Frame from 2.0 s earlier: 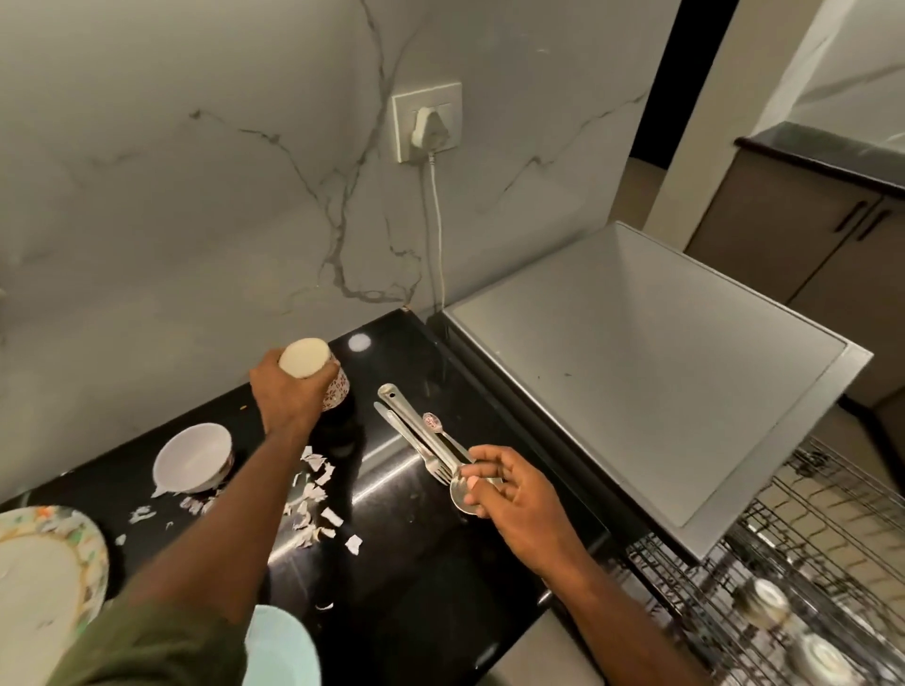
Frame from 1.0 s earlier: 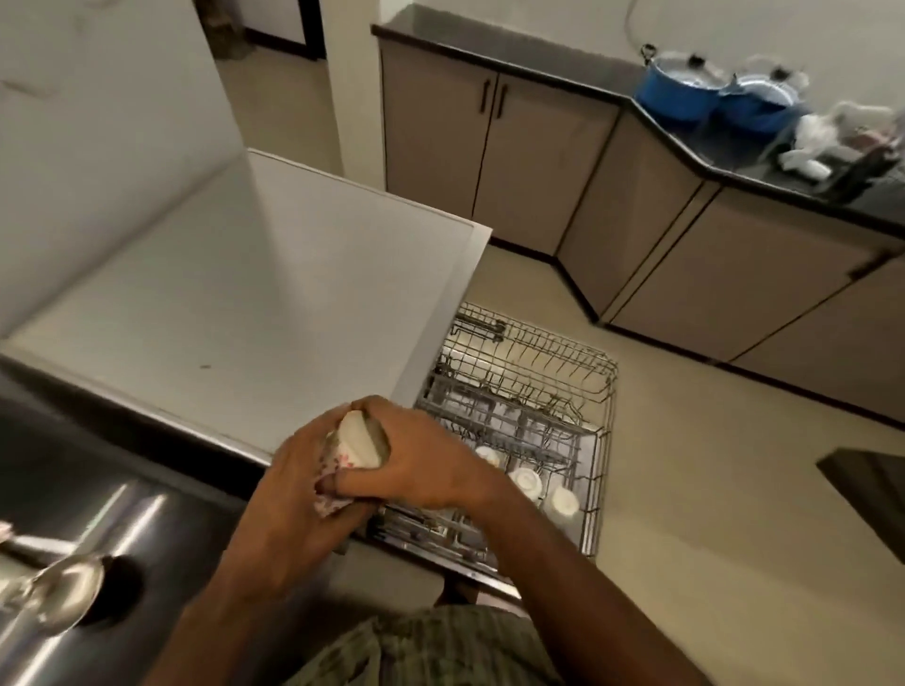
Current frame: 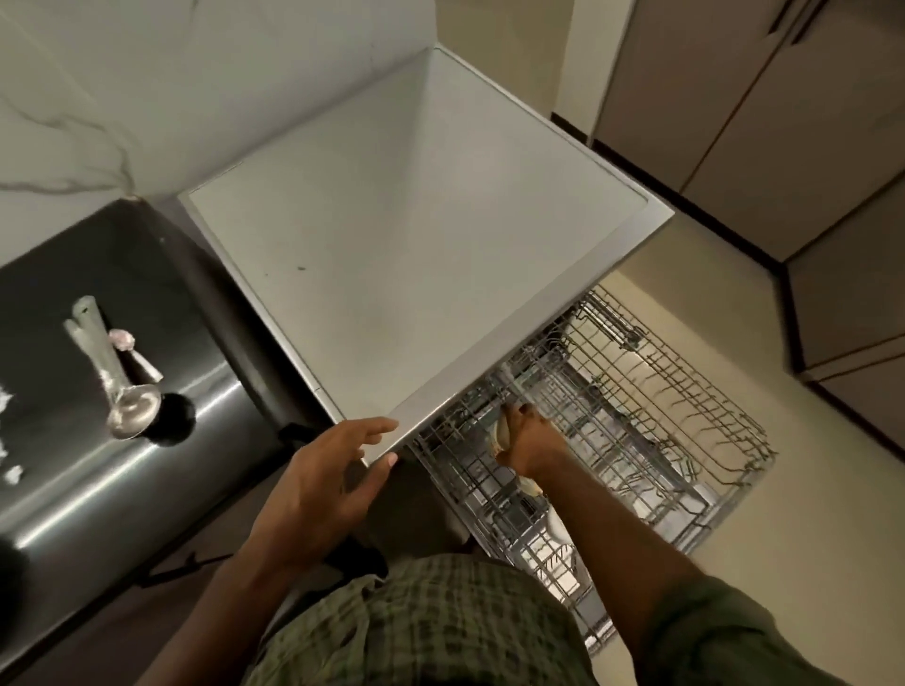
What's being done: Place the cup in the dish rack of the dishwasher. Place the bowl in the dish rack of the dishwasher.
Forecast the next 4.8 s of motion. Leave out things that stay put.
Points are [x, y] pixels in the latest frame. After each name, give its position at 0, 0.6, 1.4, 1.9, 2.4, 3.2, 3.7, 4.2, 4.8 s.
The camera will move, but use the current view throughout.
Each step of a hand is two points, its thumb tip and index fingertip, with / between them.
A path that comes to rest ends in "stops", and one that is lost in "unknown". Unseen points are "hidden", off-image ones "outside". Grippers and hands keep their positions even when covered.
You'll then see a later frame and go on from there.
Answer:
large light blue bowl: outside outside outside outside outside outside outside [74, 468] [467, 475]
left hand: [392, 465]/[397, 425] [351, 477]/[356, 438] [359, 432]/[365, 401] [198, 424]/[206, 399] outside outside outside [4, 435]/[13, 428] [406, 434]/[418, 417]
right hand: [498, 463]/[507, 403] [488, 463]/[498, 409] [506, 397]/[508, 386] [295, 358]/[279, 359] [56, 434]/[40, 438] outside outside [175, 445]/[191, 415] [541, 488]/[544, 463]

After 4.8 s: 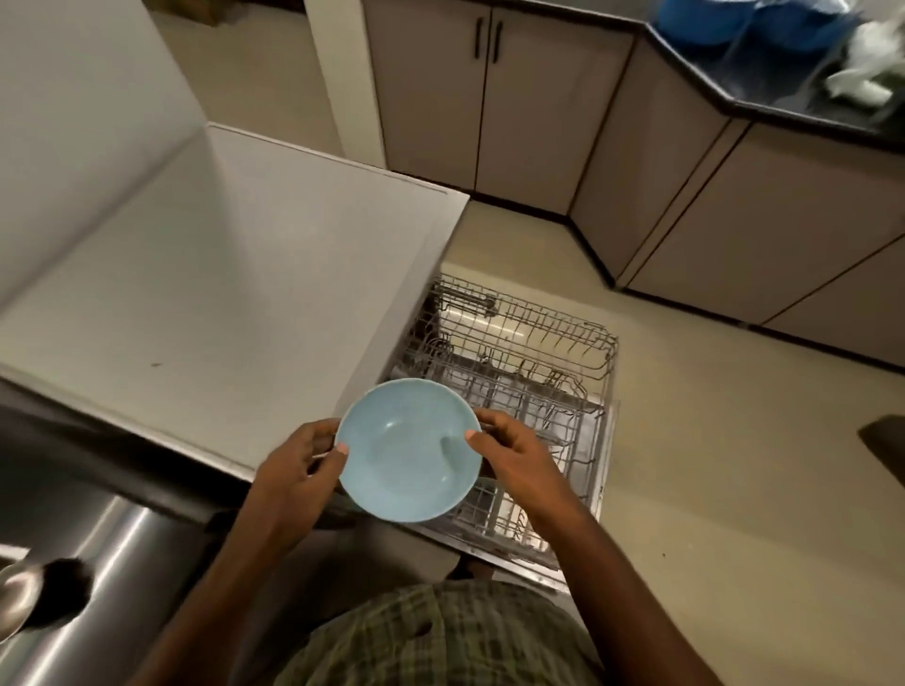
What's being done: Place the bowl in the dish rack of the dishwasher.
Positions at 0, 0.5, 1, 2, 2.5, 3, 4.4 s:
large light blue bowl: [409, 450] [493, 421] [549, 413] [558, 364] stops
left hand: [341, 448]/[345, 426] [454, 428]/[445, 411] [505, 416]/[499, 410] [470, 433]/[469, 430] [465, 439]/[466, 434] [462, 437]/[463, 432] outside
right hand: [471, 429]/[464, 411] [520, 425]/[516, 413] [550, 429]/[540, 421] [567, 398]/[554, 382] [574, 397]/[558, 386] [543, 413]/[534, 388] outside

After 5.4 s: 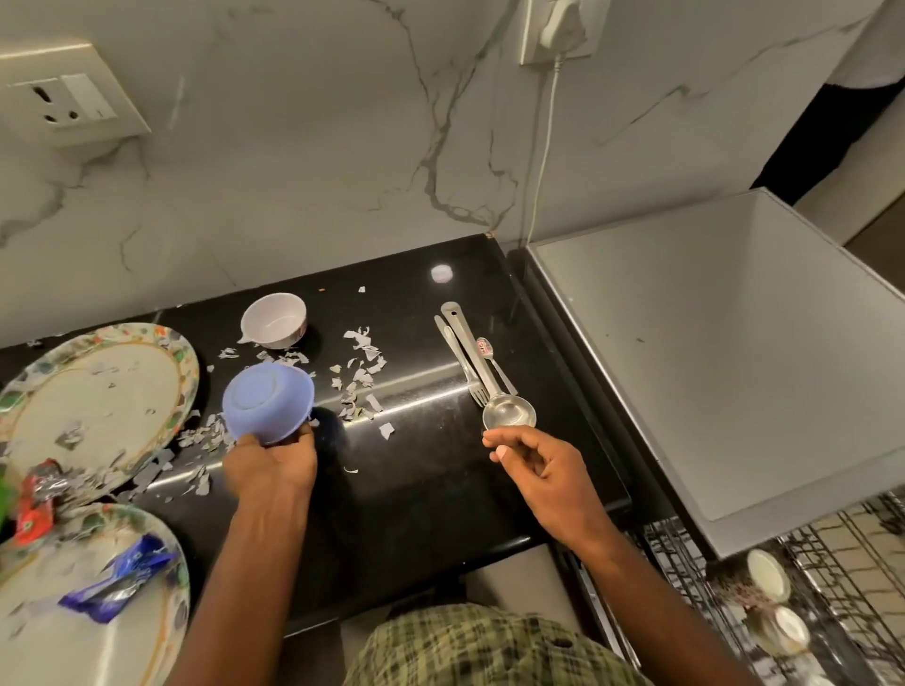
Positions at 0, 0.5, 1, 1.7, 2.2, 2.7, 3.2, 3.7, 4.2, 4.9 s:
small purple bowl: [267, 402] [473, 343] [786, 501] outside [857, 563] [867, 572] stops
left hand: [261, 420]/[250, 409] [439, 365]/[454, 358] [761, 502]/[788, 520] outside outside/[897, 585] outside [833, 557]/[844, 523] [496, 465]/[491, 427] [329, 417]/[325, 393] [294, 340]/[285, 340]
right hand: [502, 451]/[489, 434] [578, 459]/[572, 434] [812, 554]/[818, 527] outside [878, 593]/[864, 580] [890, 600]/[873, 582] outside [536, 435]/[523, 417] [356, 416]/[342, 396] [393, 399]/[384, 380]

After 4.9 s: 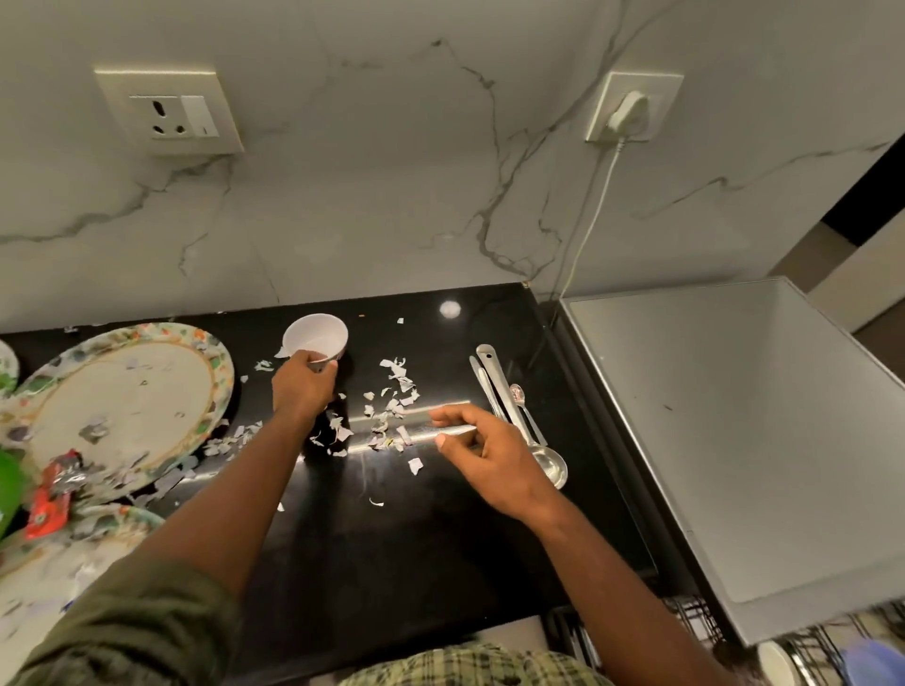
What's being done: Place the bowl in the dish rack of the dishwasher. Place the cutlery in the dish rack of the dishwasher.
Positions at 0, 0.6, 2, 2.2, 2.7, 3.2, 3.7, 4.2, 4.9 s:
small white bowl: [314, 339] [435, 438] outside outside [875, 612] [841, 605] [856, 613] [849, 619] [849, 619]
left hand: [333, 362]/[322, 361] [418, 491]/[423, 479] outside outside outside outside outside [876, 636]/[890, 638] [551, 555]/[552, 537]
right hand: [440, 438]/[432, 417] [473, 450]/[475, 411] outside outside [881, 644]/[867, 625] [872, 640]/[859, 628] [867, 661]/[848, 628] outside [576, 536]/[562, 520]

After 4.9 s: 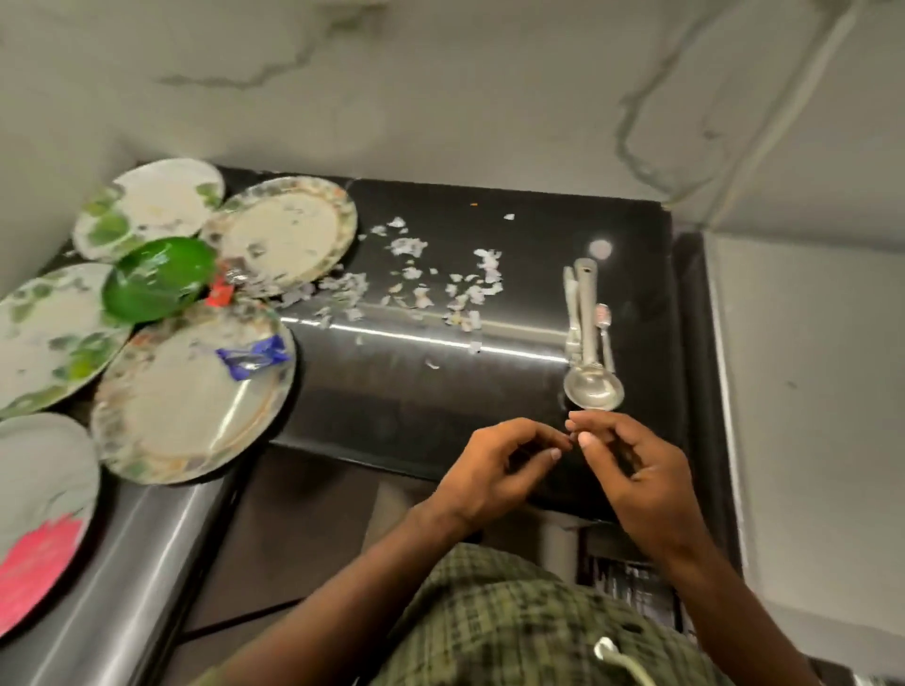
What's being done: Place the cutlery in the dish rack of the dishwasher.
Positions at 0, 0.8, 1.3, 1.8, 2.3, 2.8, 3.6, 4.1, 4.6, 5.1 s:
bunch of steel cutlery: [588, 332] [575, 316] [544, 322] [534, 334] [499, 314] [430, 370] [387, 403] [404, 402] stops
left hand: [552, 447]/[561, 435] [412, 372]/[422, 366] [419, 382]/[429, 376] [435, 392]/[445, 385] [472, 333]/[502, 352] [420, 335]/[444, 340] [368, 345]/[390, 366] [410, 342]/[433, 360] [393, 349]/[411, 366] [398, 352]/[413, 366]
right hand: [584, 441]/[573, 420] [543, 337]/[602, 339] [547, 349]/[560, 341] [534, 362]/[550, 360] [485, 338]/[493, 335] [425, 395]/[427, 386] [520, 371]/[535, 371] [429, 385]/[435, 389] [509, 384]/[534, 370] [516, 403]/[532, 400]

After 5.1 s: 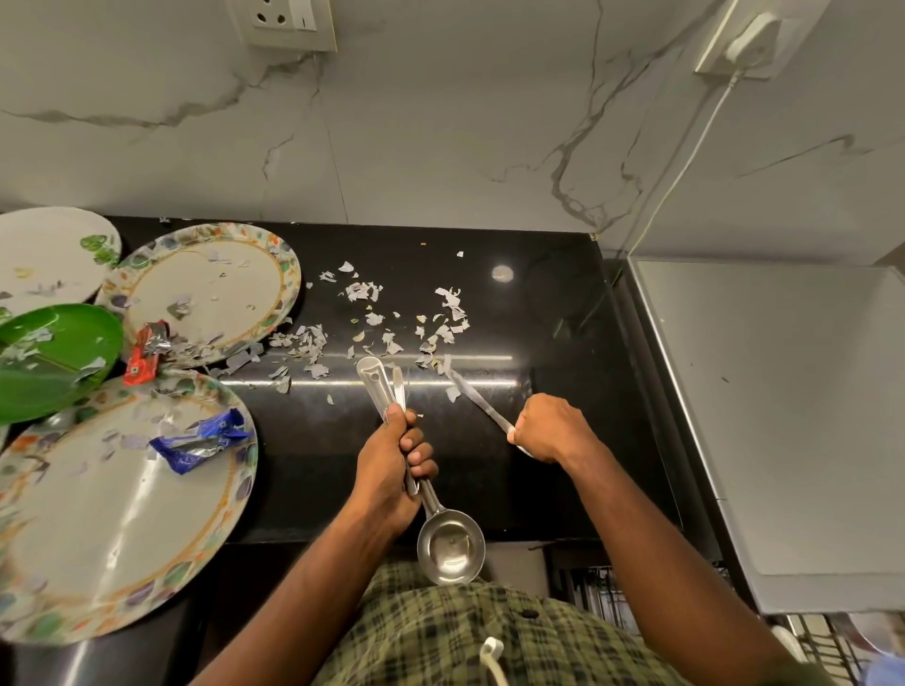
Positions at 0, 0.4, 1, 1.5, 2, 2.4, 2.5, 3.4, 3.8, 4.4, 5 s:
bunch of steel cutlery: [409, 460] [431, 454] [599, 444] [875, 634] outside outside outside outside outside stops
left hand: [396, 406]/[416, 419] [424, 381]/[448, 407] [614, 400]/[612, 442] [902, 576]/outside outside outside [864, 681]/outside outside outside outside [773, 635]/[780, 647]
right hand: [512, 438]/[524, 432] [485, 454]/[483, 452] [603, 515]/[597, 504] outside outside outside outside outside outside outside [831, 653]/[835, 638]

